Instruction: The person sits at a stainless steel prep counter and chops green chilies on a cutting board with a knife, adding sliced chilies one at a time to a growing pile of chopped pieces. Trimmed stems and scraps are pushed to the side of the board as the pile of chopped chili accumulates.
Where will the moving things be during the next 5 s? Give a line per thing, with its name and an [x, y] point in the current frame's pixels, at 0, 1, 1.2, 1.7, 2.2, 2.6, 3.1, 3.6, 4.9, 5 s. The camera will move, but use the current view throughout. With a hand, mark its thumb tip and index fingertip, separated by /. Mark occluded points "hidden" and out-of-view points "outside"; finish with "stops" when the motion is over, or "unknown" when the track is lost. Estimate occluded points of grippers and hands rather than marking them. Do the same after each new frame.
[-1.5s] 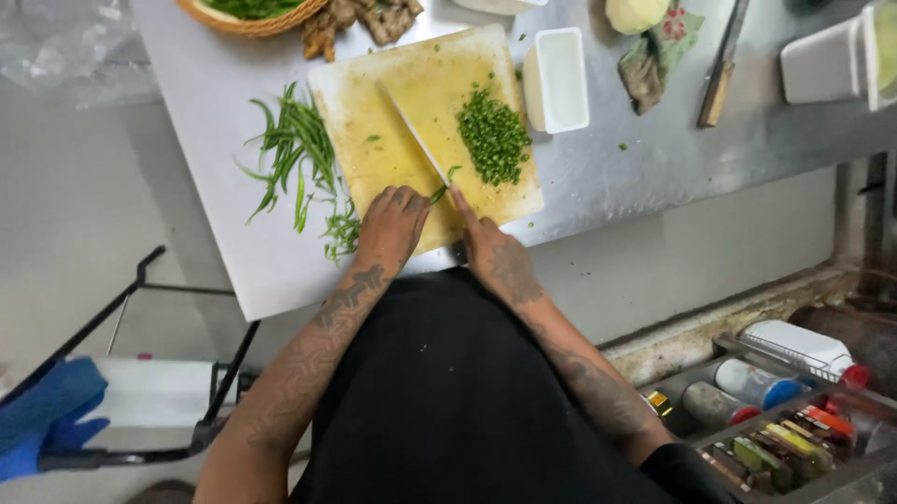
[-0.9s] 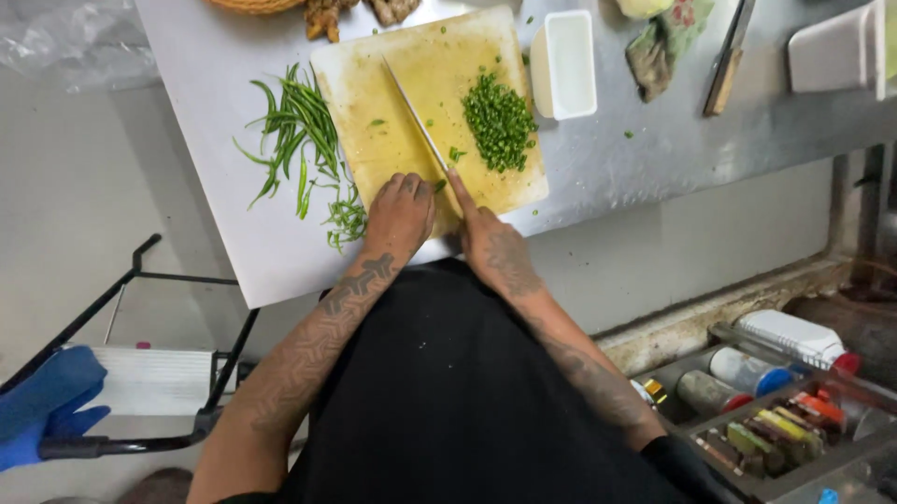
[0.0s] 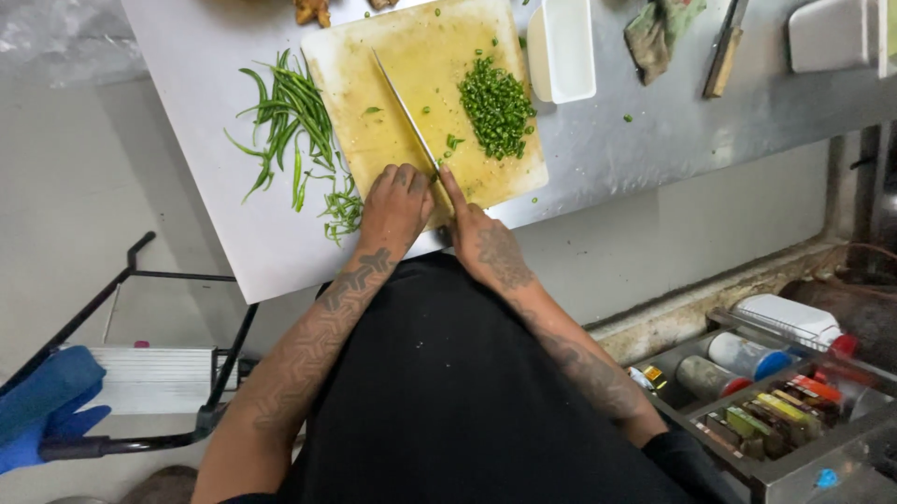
green-handled chef's knife: [421, 140] [493, 145] [517, 146] [537, 129] [519, 125] [478, 182] [459, 169] [462, 160] stops
small bunch of green chilies: hidden hidden hidden hidden hidden hidden hidden [305, 131] [436, 135] [436, 135]
left hand: [426, 194]/[420, 183] [406, 200]/[387, 158] [486, 177]/[444, 103] [452, 168]/[423, 105] [333, 207]/[344, 191] [360, 218]/[351, 201] [305, 172]/[297, 171] [335, 131]/[299, 110] [399, 175]/[385, 164] [408, 178]/[401, 157]
right hand: [447, 225]/[452, 169] [500, 222]/[516, 169] [519, 217]/[539, 168] [540, 197]/[557, 154] [524, 197]/[537, 155] [501, 242]/[497, 214] [484, 223]/[485, 197] [483, 221]/[486, 199] [490, 222]/[495, 191] [489, 221]/[495, 193]

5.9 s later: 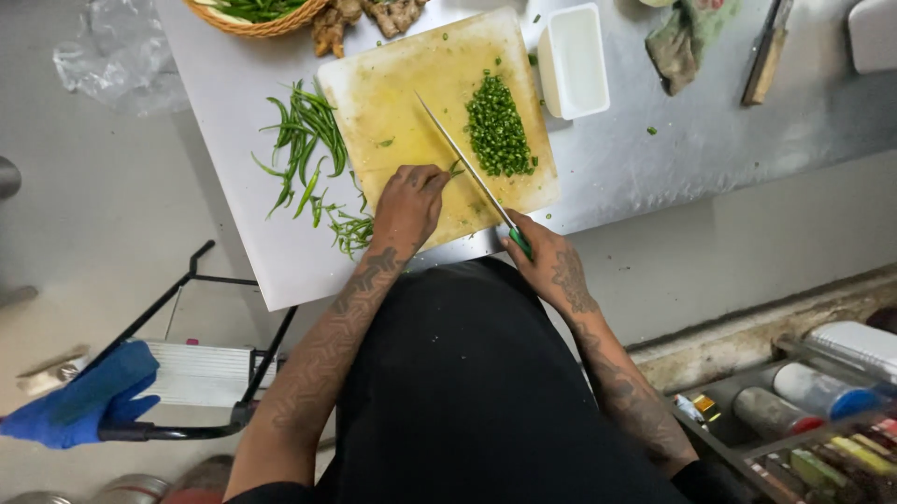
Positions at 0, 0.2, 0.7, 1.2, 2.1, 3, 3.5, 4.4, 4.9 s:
green-handled chef's knife: [478, 181] [469, 186] [479, 185] [480, 180] [478, 181] [466, 169] [454, 141] [447, 144] [446, 165]
right hand: [504, 240]/[509, 209] [503, 245]/[507, 211] [511, 248]/[512, 210] [516, 252]/[506, 201] [511, 254]/[506, 207] [487, 241]/[485, 191] [475, 225]/[478, 170] [459, 225]/[467, 172] [456, 248]/[465, 187]

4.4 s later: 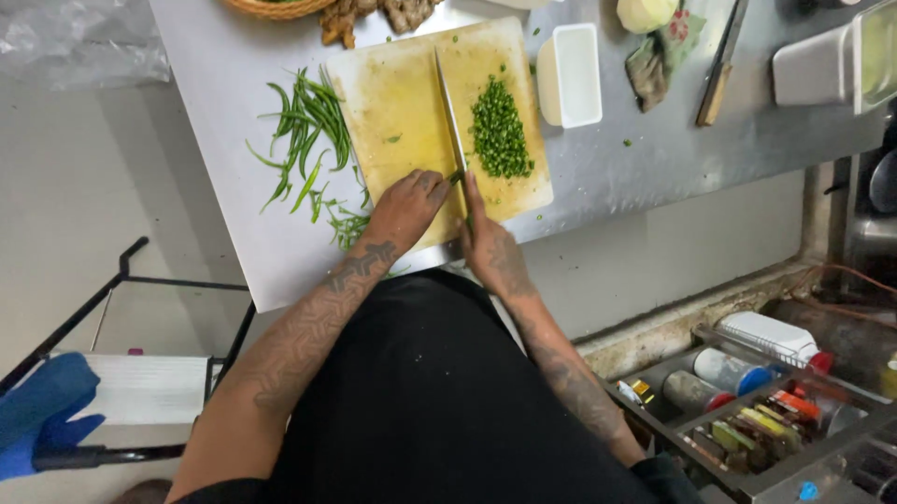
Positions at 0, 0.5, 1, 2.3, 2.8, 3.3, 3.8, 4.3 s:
green-handled chef's knife: [457, 144] [456, 165] [453, 137] [449, 153] [451, 155] [447, 162] [488, 152] [476, 175]
left hand: [431, 203]/[442, 182] [434, 202]/[442, 186] [439, 197]/[441, 185] [441, 190]/[437, 179] [444, 188]/[436, 173] [442, 194]/[444, 182] [402, 213]/[411, 197] [312, 139]/[298, 120]
right hand: [462, 225]/[477, 174] [460, 248]/[476, 188] [456, 227]/[475, 172] [451, 233]/[470, 183] [458, 236]/[477, 178] [447, 246]/[468, 191] [494, 219]/[508, 174] [489, 217]/[497, 231]

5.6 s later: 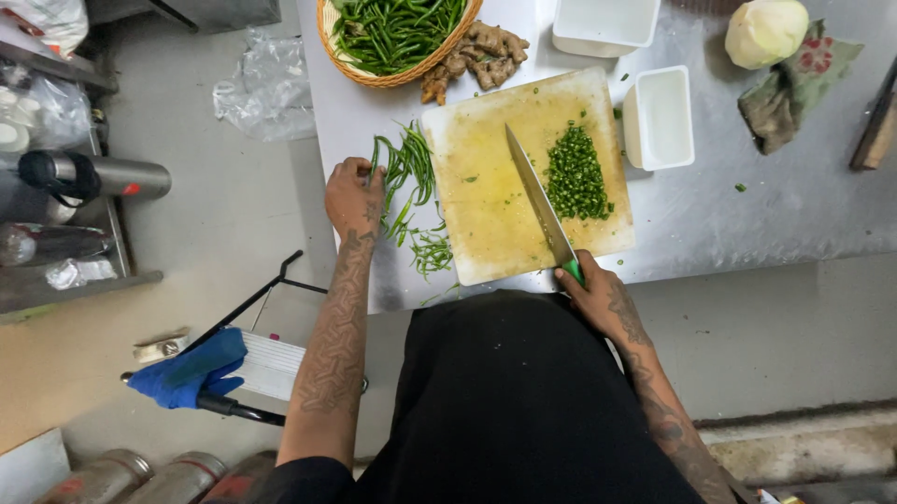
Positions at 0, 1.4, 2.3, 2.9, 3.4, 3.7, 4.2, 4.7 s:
green-handled chef's knife: [548, 217] [540, 239] [547, 225] [539, 225] [543, 221] [543, 228] [544, 232] [551, 235]
small bunch of green chilies: [374, 162] [554, 203] [516, 217] [511, 214] [513, 212] [521, 216] stops
left hand: [378, 170]/[367, 167] [358, 205]/[352, 196] [506, 236]/[501, 225] [499, 212]/[496, 206] [502, 219]/[499, 212] [516, 234]/[513, 218] [507, 233]/[506, 226] [495, 239]/[508, 231]
right hand: [558, 271]/[568, 264] [557, 299]/[562, 268] [561, 280]/[565, 254] [558, 283]/[565, 257] [559, 282]/[566, 256] [560, 284]/[568, 257] [573, 289]/[577, 259] [576, 297]/[589, 286]

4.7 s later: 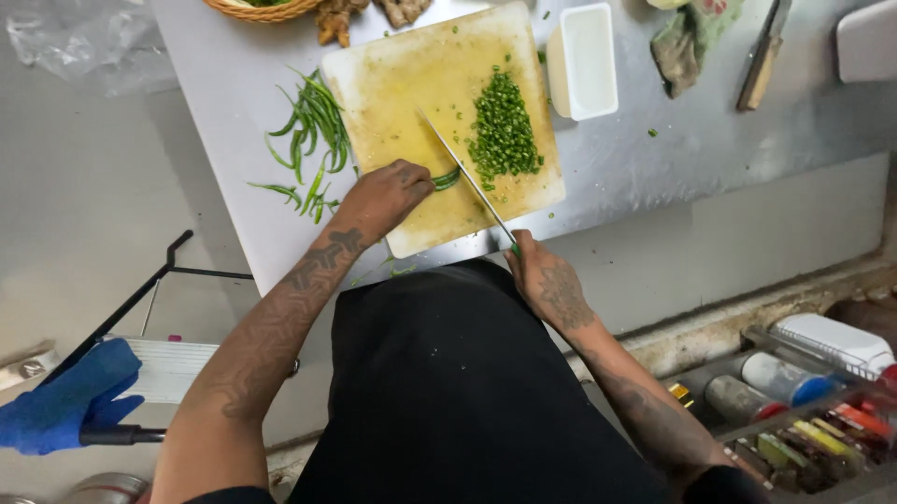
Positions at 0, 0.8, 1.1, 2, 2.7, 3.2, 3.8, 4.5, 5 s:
green-handled chef's knife: [475, 189] [468, 187] [467, 182] [448, 167] [443, 172] [421, 148] [428, 152] [426, 150] [433, 165]
small bunch of green chilies: [444, 179] [443, 182] [442, 179] [437, 179] [436, 186] [435, 186] [439, 190] [438, 192] [432, 195]
left hand: [415, 198]/[428, 188] [424, 204]/[429, 196] [425, 204]/[426, 195] [418, 209]/[425, 195] [419, 211]/[426, 198] [420, 212]/[429, 196] [427, 212]/[433, 197] [424, 213]/[434, 196] [428, 202]/[421, 193]
right hand: [505, 253]/[517, 240] [510, 263]/[499, 214] [510, 255]/[498, 207] [485, 238]/[477, 187] [475, 243]/[465, 196] [457, 235]/[451, 179] [463, 235]/[458, 180] [455, 235]/[453, 181] [457, 245]/[459, 186]

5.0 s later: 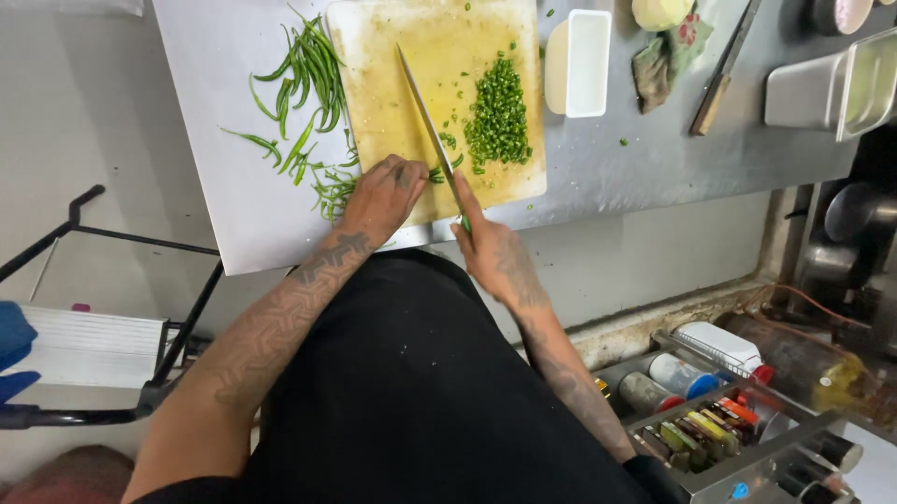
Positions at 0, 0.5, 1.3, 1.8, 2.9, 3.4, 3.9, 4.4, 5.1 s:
green-handled chef's knife: [437, 144] [443, 152] [432, 130] [429, 146] [440, 124] [471, 146] [466, 143] [460, 142] [445, 138]
left hand: [423, 182]/[419, 171] [424, 184]/[424, 171] [417, 192]/[425, 176] [420, 189]/[418, 178] [407, 202]/[415, 190] [420, 180]/[414, 160] [437, 162]/[434, 153] stops
right hand: [452, 228]/[460, 170] [463, 232]/[471, 174] [448, 211]/[454, 157] [444, 232]/[450, 177] [457, 201]/[462, 140] [492, 223]/[494, 166] [488, 227]/[493, 170] [477, 227]/[484, 165] [454, 220]/[470, 162]

